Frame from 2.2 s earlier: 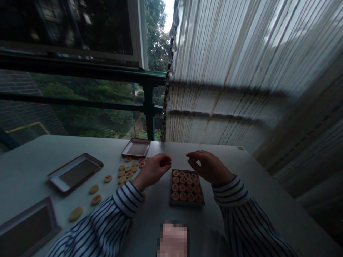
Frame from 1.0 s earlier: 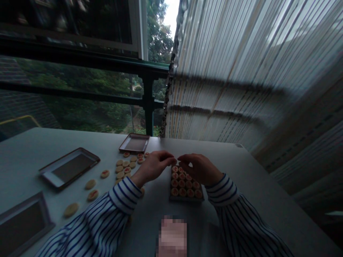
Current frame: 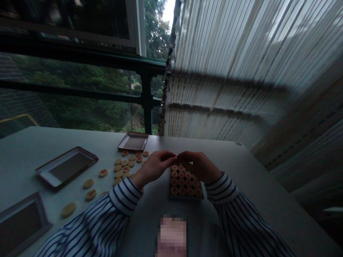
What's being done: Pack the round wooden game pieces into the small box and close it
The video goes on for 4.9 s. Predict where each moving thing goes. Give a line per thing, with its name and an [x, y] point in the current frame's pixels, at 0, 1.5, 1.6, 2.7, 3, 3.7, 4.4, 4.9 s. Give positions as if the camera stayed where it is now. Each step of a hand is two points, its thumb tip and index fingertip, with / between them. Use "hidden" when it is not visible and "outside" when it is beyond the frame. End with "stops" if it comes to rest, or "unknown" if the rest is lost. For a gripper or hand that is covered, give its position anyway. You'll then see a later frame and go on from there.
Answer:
round wooden game piece with red character: [176, 158] [184, 161] [186, 162] [188, 167] stops
left hand: [177, 158]/[179, 159] [171, 162]/[173, 158] [171, 164]/[173, 160] [171, 167]/[174, 162] stops
right hand: [181, 161]/[177, 160] [186, 164]/[183, 163] [187, 164]/[185, 163] [189, 169]/[188, 168] [189, 169]/[188, 168] [190, 169]/[188, 168] [190, 170]/[188, 169] [187, 167]/[185, 166]

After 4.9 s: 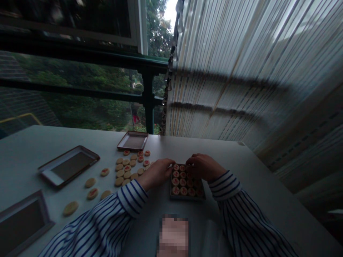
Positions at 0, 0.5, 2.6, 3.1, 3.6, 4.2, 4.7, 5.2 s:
round wooden game piece with red character: [146, 163] [146, 163] [146, 163] [147, 161] [148, 158] [164, 153] [176, 159] [179, 160]
right hand: [188, 167]/[186, 166] [186, 170]/[183, 169] [184, 162]/[180, 161] [183, 164]/[178, 162] [183, 164]/[178, 162] [184, 160]/[180, 159] [181, 160]/[178, 159] [182, 162]/[179, 161]

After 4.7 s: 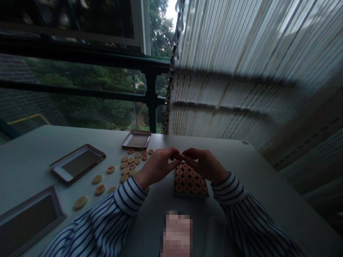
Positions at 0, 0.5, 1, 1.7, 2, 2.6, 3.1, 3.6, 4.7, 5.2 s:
round wooden game piece with red character: [180, 157] [182, 158] [182, 157] [184, 160] [187, 160] [199, 164] [199, 165] stops
left hand: [181, 162]/[181, 157] [184, 161]/[184, 159] [183, 157]/[184, 158] [182, 158]/[184, 161] [180, 158]/[182, 158] [177, 164]/[177, 160] [177, 165]/[177, 161] stops
right hand: [184, 158]/[182, 157] [185, 160]/[183, 159] [185, 163]/[182, 158] [187, 166]/[185, 162] [190, 164]/[188, 162] [200, 165]/[198, 165] [201, 167]/[200, 167] stops

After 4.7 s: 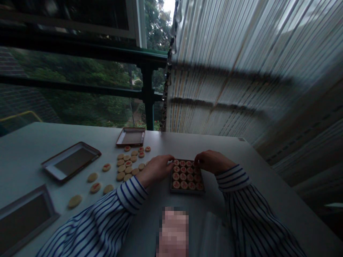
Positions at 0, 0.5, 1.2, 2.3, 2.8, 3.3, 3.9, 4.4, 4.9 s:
right hand: [197, 164]/[196, 164] [198, 165]/[196, 165] [198, 164]/[196, 164] [200, 171]/[196, 170] [199, 171]/[196, 170] [200, 170]/[198, 168] [201, 178]/[200, 175] stops

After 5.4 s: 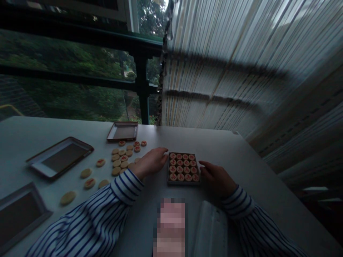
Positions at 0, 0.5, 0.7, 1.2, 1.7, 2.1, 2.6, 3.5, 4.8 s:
left hand: [168, 155]/[168, 150] [172, 157]/[175, 156] [171, 158]/[174, 156] [171, 157]/[171, 159] [168, 156]/[168, 159] [166, 154]/[166, 153] [149, 137]/[149, 133] [105, 130]/[104, 127] [109, 135]/[113, 134]
right hand: [202, 168]/[198, 163] [200, 169]/[193, 163] [199, 169]/[192, 162] [197, 168]/[190, 162] [194, 167]/[187, 162] [195, 166]/[189, 161] [207, 155]/[201, 152] [158, 129]/[157, 134] [137, 134]/[138, 139]

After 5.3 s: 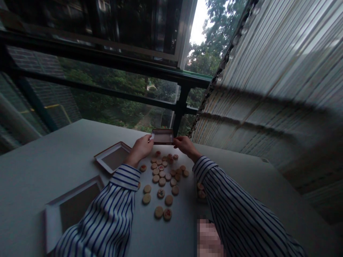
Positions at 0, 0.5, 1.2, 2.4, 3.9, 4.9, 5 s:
small square box lid with white interior: [163, 136] [169, 133] [185, 137] [206, 153] [219, 164] [219, 168] [219, 169]
left hand: [153, 139]/[153, 136] [160, 137]/[159, 133] [174, 146]/[176, 137] [196, 155]/[199, 149] [216, 158]/[223, 151] [223, 164]/[226, 153] [224, 163]/[227, 154]
right hand: [174, 140]/[172, 144] [182, 138]/[179, 140] [200, 142]/[198, 142] [227, 164]/[223, 153] [236, 165]/[230, 158] [231, 170]/[222, 161] [231, 170]/[222, 161]

